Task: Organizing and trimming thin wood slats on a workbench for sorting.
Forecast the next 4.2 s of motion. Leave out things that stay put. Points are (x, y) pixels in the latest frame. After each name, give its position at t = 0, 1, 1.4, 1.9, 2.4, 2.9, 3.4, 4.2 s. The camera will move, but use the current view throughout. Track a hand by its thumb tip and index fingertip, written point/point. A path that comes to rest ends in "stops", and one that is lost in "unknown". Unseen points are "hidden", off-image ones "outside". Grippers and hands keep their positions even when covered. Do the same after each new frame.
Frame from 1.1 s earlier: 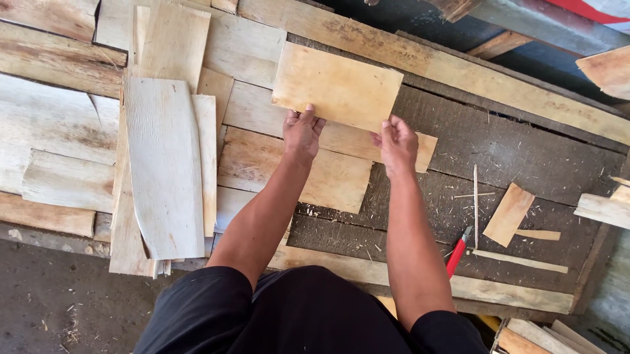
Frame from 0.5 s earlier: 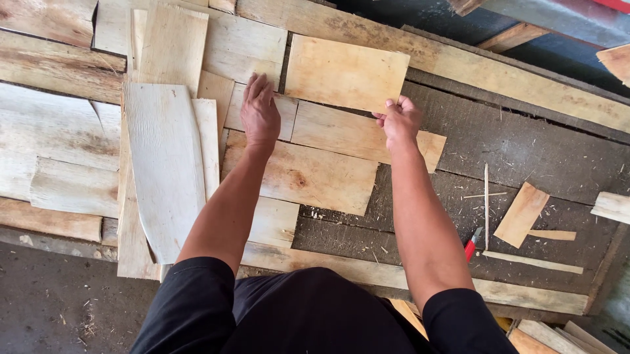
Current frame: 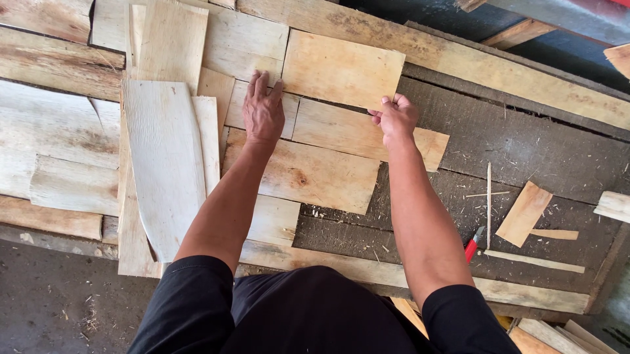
left hand: (278, 92)/(280, 83) (277, 94)/(279, 81) (277, 95)/(279, 81) (277, 96)/(279, 82) (286, 137)/(285, 125) (296, 157)/(299, 141) (294, 158)/(298, 143) (248, 187)/(238, 168)
right hand: (384, 96)/(382, 97) (383, 99)/(389, 98) (381, 101)/(391, 95) (382, 103)/(391, 95) (437, 157)/(449, 154) (435, 162)/(442, 157) (435, 163)/(442, 158) (393, 194)/(403, 186)

